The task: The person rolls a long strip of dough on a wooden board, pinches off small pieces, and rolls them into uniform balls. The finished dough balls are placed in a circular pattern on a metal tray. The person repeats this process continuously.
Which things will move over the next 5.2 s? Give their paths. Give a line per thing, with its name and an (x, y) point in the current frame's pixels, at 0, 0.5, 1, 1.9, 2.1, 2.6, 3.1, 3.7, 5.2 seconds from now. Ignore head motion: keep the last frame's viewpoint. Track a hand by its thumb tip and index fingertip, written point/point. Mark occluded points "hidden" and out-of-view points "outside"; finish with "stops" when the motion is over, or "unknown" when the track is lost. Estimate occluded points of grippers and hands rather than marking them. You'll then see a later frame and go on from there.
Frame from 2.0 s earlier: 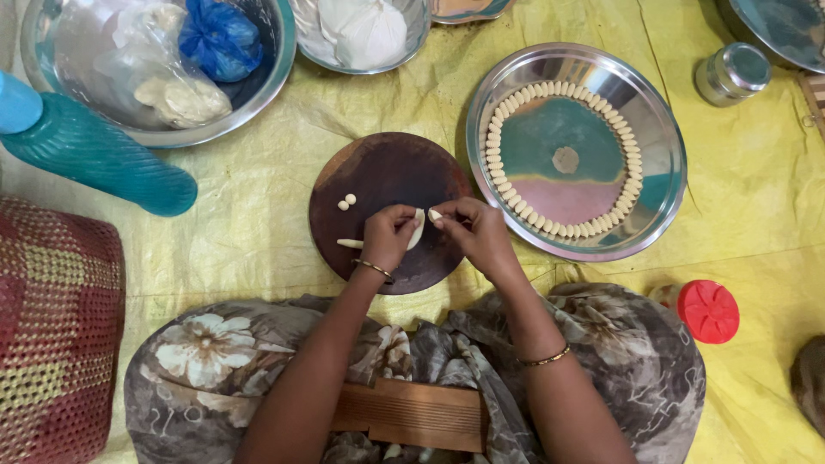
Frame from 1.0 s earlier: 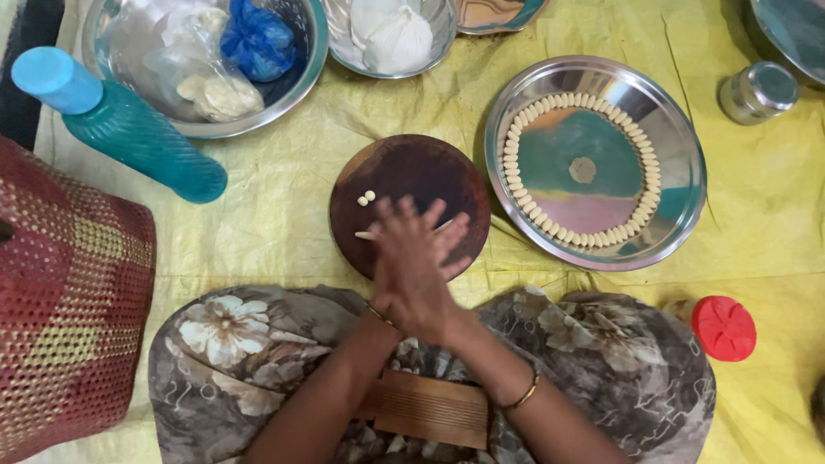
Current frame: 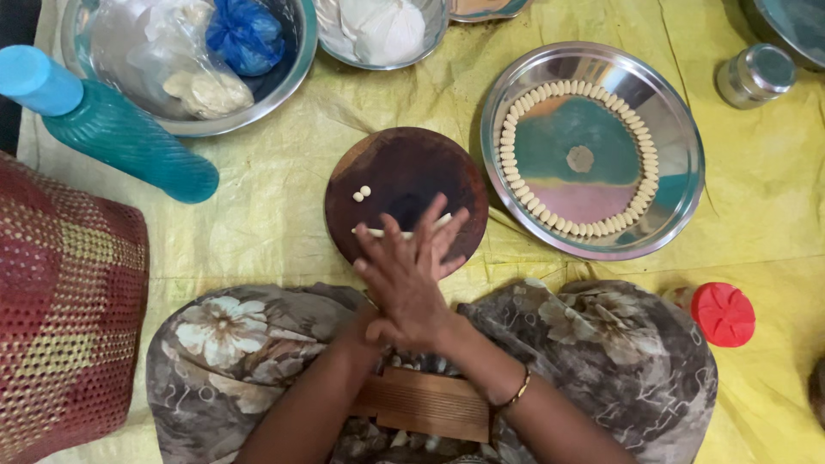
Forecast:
long dough strip: (405, 235) (405, 235) (405, 235) (405, 235) (405, 235) (404, 236) (423, 238) (391, 244) (414, 233)
left hand: (400, 232)/(440, 199) (381, 223)/(435, 204) (395, 215)/(400, 218) (362, 210)/(350, 200) (356, 210)/(347, 193) (343, 196)/(342, 183) (422, 252)/(419, 233) (424, 272)/(419, 233) (441, 250)/(402, 212)
right hand: (359, 332)/(349, 253) (368, 300)/(362, 248) (437, 211)/(444, 190) (441, 210)/(445, 200) (472, 195)/(471, 187) (453, 228)/(448, 204) (449, 239)/(453, 228) (437, 286)/(428, 240) (438, 259)/(450, 210)

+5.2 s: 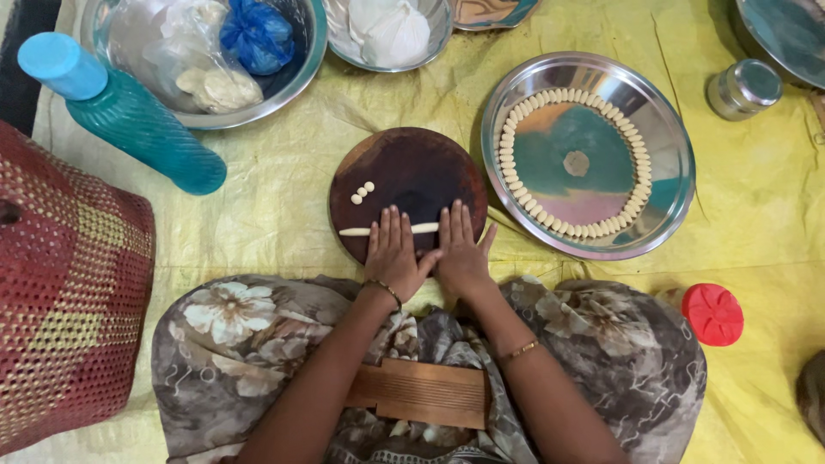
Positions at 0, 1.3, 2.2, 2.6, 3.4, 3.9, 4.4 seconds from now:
long dough strip: (415, 229) (414, 238) (401, 234) (403, 225) (397, 228) (400, 231) (401, 234)
left hand: (439, 251)/(402, 214) (432, 245)/(412, 212) (447, 264)/(414, 226) (416, 219)/(382, 189) (373, 196)/(354, 174) (447, 267)/(425, 227) (449, 265)/(417, 230)
right hand: (436, 260)/(449, 212) (405, 279)/(426, 228) (439, 268)/(442, 221) (400, 270)/(420, 222) (396, 278)/(421, 228) (432, 277)/(433, 229) (444, 273)/(440, 240)

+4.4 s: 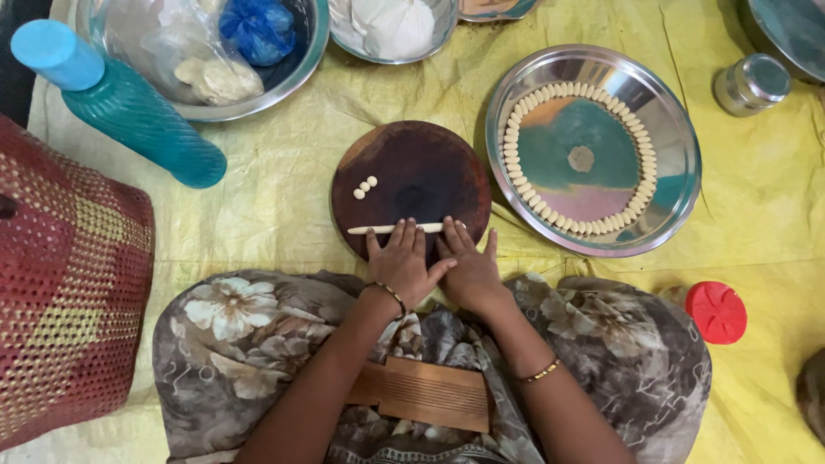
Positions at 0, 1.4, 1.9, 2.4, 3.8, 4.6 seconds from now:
long dough strip: (402, 228) (406, 238) (404, 234) (401, 236) (423, 230) (430, 227)
left hand: (450, 261)/(418, 225) (470, 300)/(444, 245) (450, 291)/(430, 234) (432, 226)/(432, 208) (444, 234)/(444, 238) (453, 229)/(447, 227)
right hand: (445, 268)/(442, 235) (466, 228)/(469, 212) (466, 228)/(470, 210) (452, 249)/(455, 227) (448, 236)/(451, 228) (471, 228)/(472, 224)

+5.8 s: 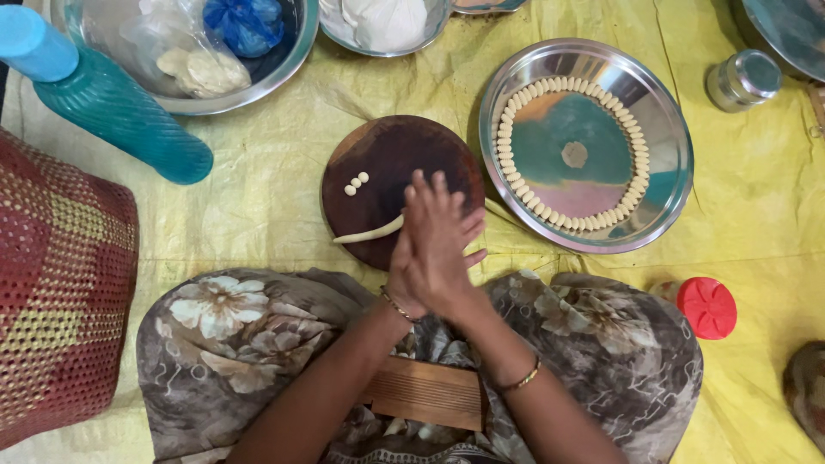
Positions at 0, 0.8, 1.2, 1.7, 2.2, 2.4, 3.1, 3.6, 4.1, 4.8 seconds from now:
long dough strip: (382, 232) (382, 232) (382, 232) (382, 232) (382, 232) (382, 232) (382, 232) (382, 232) (412, 210) (403, 230)
small dough ball: hidden hidden hidden hidden hidden (395, 221) (352, 175) stops
left hand: (401, 205)/(453, 191) (389, 217)/(429, 190) (378, 212)/(427, 187) (373, 215)/(428, 194) (392, 221)/(432, 218) (400, 216)/(405, 208) (339, 170)/(344, 154) (404, 195)/(402, 189) (417, 207)/(420, 208) (415, 219)/(418, 226)
right hand: (414, 228)/(399, 179) (385, 253)/(397, 190) (370, 259)/(372, 208) (378, 258)/(392, 192) (412, 221)/(421, 176) (446, 201)/(447, 186) (439, 210)/(438, 199) (444, 209)/(441, 200) (439, 211)/(437, 193) (424, 225)/(424, 216)

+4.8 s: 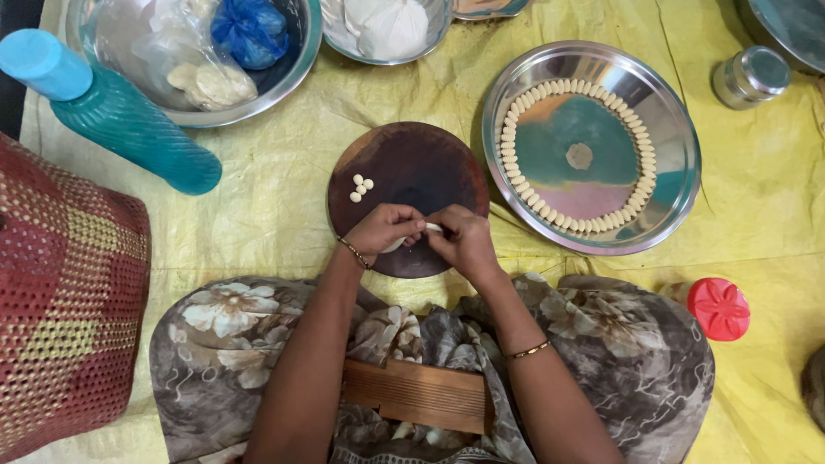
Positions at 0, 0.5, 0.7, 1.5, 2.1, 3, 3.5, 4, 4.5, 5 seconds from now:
long dough strip: (407, 236) (400, 223) (409, 229) (389, 244) stops
small dough ball: hidden (443, 226) (443, 208) hidden hidden hidden hidden hidden (425, 250) (368, 209)
left hand: (421, 224)/(424, 231) (419, 218)/(420, 220) (422, 210)/(415, 198) (400, 217)/(448, 193) (378, 232)/(440, 204) (398, 240)/(454, 216) (398, 235)/(441, 213) (389, 238)/(441, 218) (408, 232)/(424, 231) (377, 210)/(367, 200)
right hand: (430, 230)/(429, 221) (437, 229)/(437, 226) (445, 217)/(441, 209) (401, 206)/(428, 172) (355, 329)/(347, 254) (363, 285)/(382, 223) (373, 292)/(370, 227) (382, 263)/(383, 198) (443, 202)/(443, 176) (438, 210)/(440, 199)

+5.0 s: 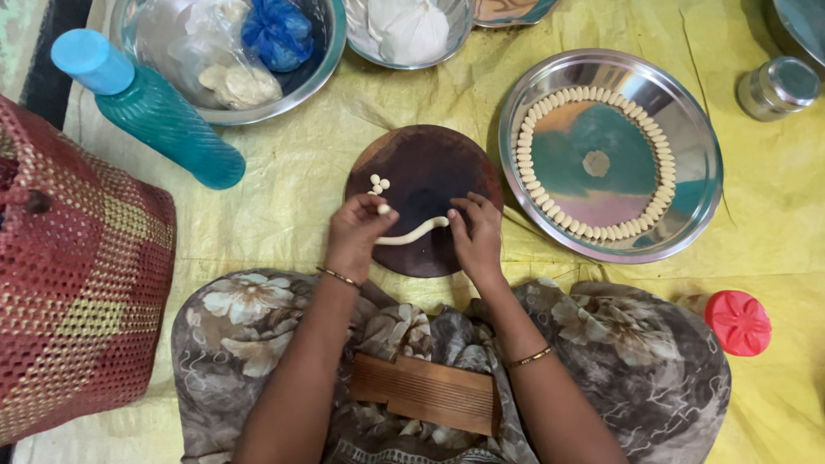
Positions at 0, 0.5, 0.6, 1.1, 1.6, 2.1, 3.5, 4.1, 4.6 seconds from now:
long dough strip: (409, 237) (409, 237) (409, 237) (409, 237) (409, 237) (433, 229) (421, 222) (378, 240) (378, 240)
small dough ball: (383, 209) (367, 193) stops
left hand: (392, 211)/(383, 201) (371, 192)/(372, 189) (365, 192)/(374, 188) (365, 186)/(359, 178) (353, 180)/(354, 170) (435, 221)/(437, 207) (432, 220)/(425, 212) (425, 205)/(433, 195) (413, 231)/(450, 200)
right hand: (452, 214)/(455, 202) (446, 217)/(450, 207) (445, 218)/(449, 208) (442, 219)/(446, 209) (453, 218)/(452, 207) (443, 231)/(443, 218) (458, 227)/(458, 222) (422, 243)/(421, 233) (399, 255)/(399, 217)

